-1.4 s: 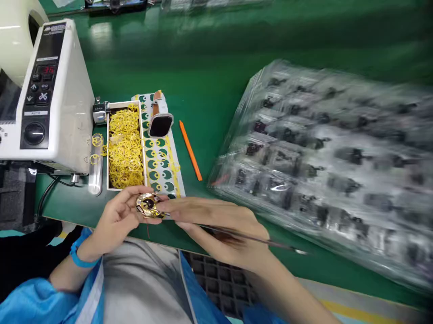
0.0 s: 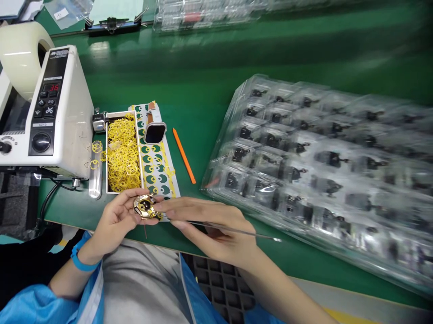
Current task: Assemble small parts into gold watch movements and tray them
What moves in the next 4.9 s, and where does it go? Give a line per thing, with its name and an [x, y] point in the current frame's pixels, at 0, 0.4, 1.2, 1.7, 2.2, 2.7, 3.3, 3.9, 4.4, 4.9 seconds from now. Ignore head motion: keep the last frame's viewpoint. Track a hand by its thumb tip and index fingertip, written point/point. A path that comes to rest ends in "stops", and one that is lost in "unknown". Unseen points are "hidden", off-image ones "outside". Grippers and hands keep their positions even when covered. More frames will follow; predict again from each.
gold watch case: [145, 207] [144, 207] [143, 207] [142, 218] [137, 216] [133, 215] [130, 221] [131, 216] [152, 184] [136, 172]
metal tweezers: [220, 229] [207, 215] [216, 187] [248, 202] [246, 202] [216, 192] [159, 169] [191, 166] stops
left hand: [146, 214]/[149, 192] [144, 212]/[147, 192] [144, 210]/[146, 191] [151, 220]/[151, 200] [142, 216]/[142, 196] [138, 220]/[139, 196] [136, 218]/[134, 204] [139, 216]/[132, 196] [160, 179]/[152, 165] [142, 170]/[143, 157]
right hand: [170, 219]/[161, 223] [168, 215]/[159, 216] [208, 194]/[198, 188] [215, 208]/[197, 196] [213, 202]/[197, 192] [185, 190]/[176, 187] [141, 173]/[137, 169] [228, 161]/[205, 150] [340, 143]/[323, 146] [351, 98]/[316, 123]

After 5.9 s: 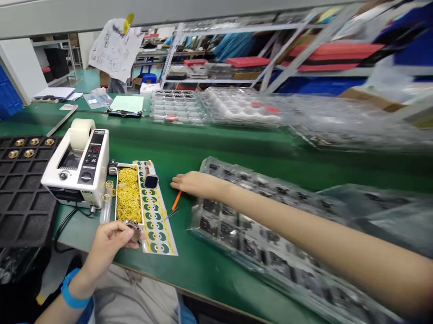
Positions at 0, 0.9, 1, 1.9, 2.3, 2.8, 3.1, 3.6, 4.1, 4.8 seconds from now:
gold watch case: [133, 233] [130, 236] [124, 238] [149, 192] [154, 197] [161, 199] [161, 199] [159, 197] [150, 204] [153, 201]
orange plastic stick: [177, 198] [128, 188] [96, 182] [199, 187] [199, 184] [199, 187] [198, 188] [187, 192] [175, 191] [184, 202]
left hand: [137, 230]/[134, 240] [133, 233]/[130, 246] [124, 234]/[125, 246] [161, 197]/[157, 206] [153, 199]/[155, 183] [161, 206]/[165, 188] [165, 205]/[166, 189] [169, 201]/[161, 194] [166, 207]/[160, 210] [164, 201]/[158, 199]
right hand: [181, 186]/[179, 192] [127, 194]/[110, 195] [99, 188]/[82, 183] [165, 198]/[161, 203] [167, 194]/[166, 205] [165, 196]/[165, 205] [167, 197]/[165, 205] [164, 199]/[161, 204] [159, 199]/[159, 205] [164, 201]/[160, 201]

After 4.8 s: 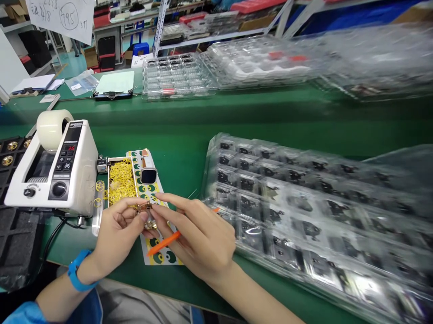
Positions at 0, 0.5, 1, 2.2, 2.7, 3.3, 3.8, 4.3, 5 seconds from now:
gold watch case: [144, 211] [145, 216] [145, 216] [138, 217] [145, 216] [152, 215] [170, 220] [170, 230] [171, 230]
orange plastic stick: [179, 234] [178, 238] [177, 239] [186, 242] [184, 220] [187, 228] [199, 210] [196, 224] [196, 225]
left hand: [156, 212]/[151, 205] [154, 219]/[157, 206] [152, 220]/[159, 208] [156, 220]/[145, 220] [142, 217]/[157, 203] [46, 226]/[46, 240] [158, 232]/[141, 250] [163, 226]/[150, 241] [162, 226]/[149, 242]
right hand: [159, 209]/[153, 210] [156, 216]/[151, 216] [156, 213]/[151, 217] [153, 219]/[155, 234] [151, 212]/[156, 232] [159, 216]/[161, 236] [193, 221]/[179, 230] [190, 230]/[186, 243] [186, 229]/[184, 242]

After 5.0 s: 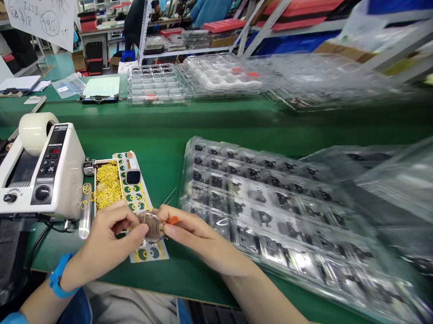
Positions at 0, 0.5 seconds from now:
left hand: [144, 223]/[133, 240] [147, 226]/[158, 223]

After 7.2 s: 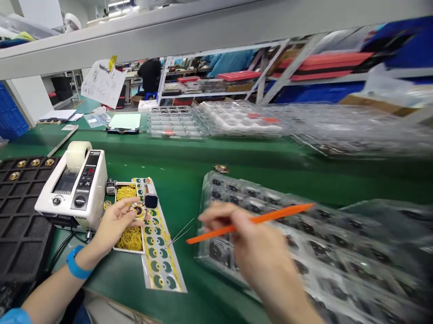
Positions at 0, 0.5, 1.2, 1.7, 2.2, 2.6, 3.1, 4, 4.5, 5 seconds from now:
orange plastic stick: [250, 222] [195, 252] [208, 257] [174, 271] [230, 248] [177, 251] [166, 235] [172, 236] outside [348, 309]
gold watch case: [138, 212] [141, 217] [143, 220] [148, 223] [140, 232] [147, 227] [152, 231] [125, 231] stops
left hand: [145, 212]/[143, 200] [140, 219]/[144, 207] [152, 225]/[149, 211] [151, 223]/[153, 213] [158, 237]/[149, 229] [160, 233]/[154, 219] [155, 243]/[159, 222] [131, 235]/[123, 216] unknown
right hand: [235, 207]/[203, 225] [168, 240]/[159, 241] [175, 237]/[167, 236] [165, 256]/[148, 245] [200, 230]/[177, 226] [161, 234]/[155, 232] [163, 232]/[157, 235] [155, 238]/[157, 246] [426, 323]/[386, 314] [326, 284]/[303, 284]

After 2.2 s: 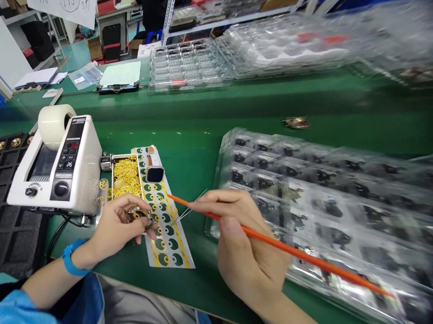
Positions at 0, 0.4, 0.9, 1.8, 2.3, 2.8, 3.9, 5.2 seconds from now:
orange plastic stick: [271, 241] [185, 239] [171, 217] [177, 215] outside [417, 290] [197, 216] [197, 271]
gold watch case: [138, 217] [146, 212] [153, 213] [120, 217] [121, 215] [122, 214] [157, 214] [151, 221]
left hand: [160, 222]/[149, 212] [162, 219]/[155, 200] [157, 226]/[161, 201] [127, 222]/[118, 199] unknown
right hand: [219, 214]/[186, 210] [164, 218]/[157, 218] [166, 213]/[159, 218] [157, 220]/[159, 227] outside [391, 262]/[348, 259] [165, 209]/[164, 219] [172, 232]/[160, 231]

